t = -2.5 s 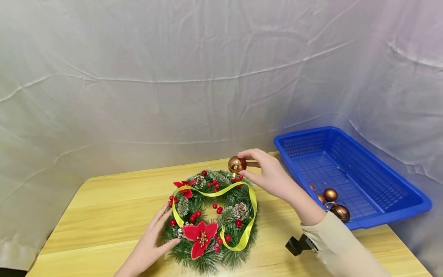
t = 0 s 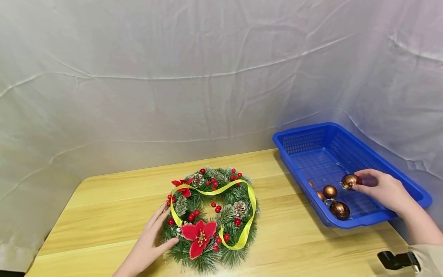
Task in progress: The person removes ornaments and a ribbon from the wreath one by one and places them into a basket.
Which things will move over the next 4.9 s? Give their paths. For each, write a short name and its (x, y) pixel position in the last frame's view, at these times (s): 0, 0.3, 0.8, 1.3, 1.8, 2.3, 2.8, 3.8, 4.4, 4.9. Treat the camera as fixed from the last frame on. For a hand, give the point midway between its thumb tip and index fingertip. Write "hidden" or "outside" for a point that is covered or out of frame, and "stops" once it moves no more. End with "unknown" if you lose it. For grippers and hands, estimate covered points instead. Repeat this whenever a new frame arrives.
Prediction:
shiny bronze ball ornament: (350, 182) (351, 185) (353, 187) (354, 205) stops
right hand: (353, 180) (354, 183) (356, 185) (345, 172) (276, 176) (232, 183) (228, 185) (233, 178) (237, 176) (240, 181)

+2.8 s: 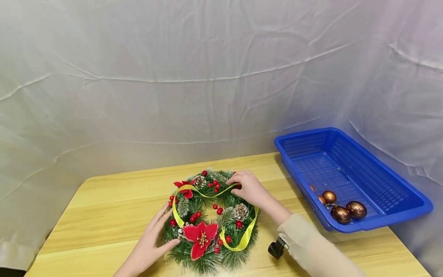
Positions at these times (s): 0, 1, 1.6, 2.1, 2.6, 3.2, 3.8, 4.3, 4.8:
yellow satin ribbon: (237, 184) (234, 181) (239, 181) (244, 184) (247, 185) (268, 169) (304, 157) (335, 149) (370, 146)
right hand: (229, 187) (235, 180) (239, 178) (242, 184) (248, 184) (269, 167) (308, 150) (341, 140) (384, 136)

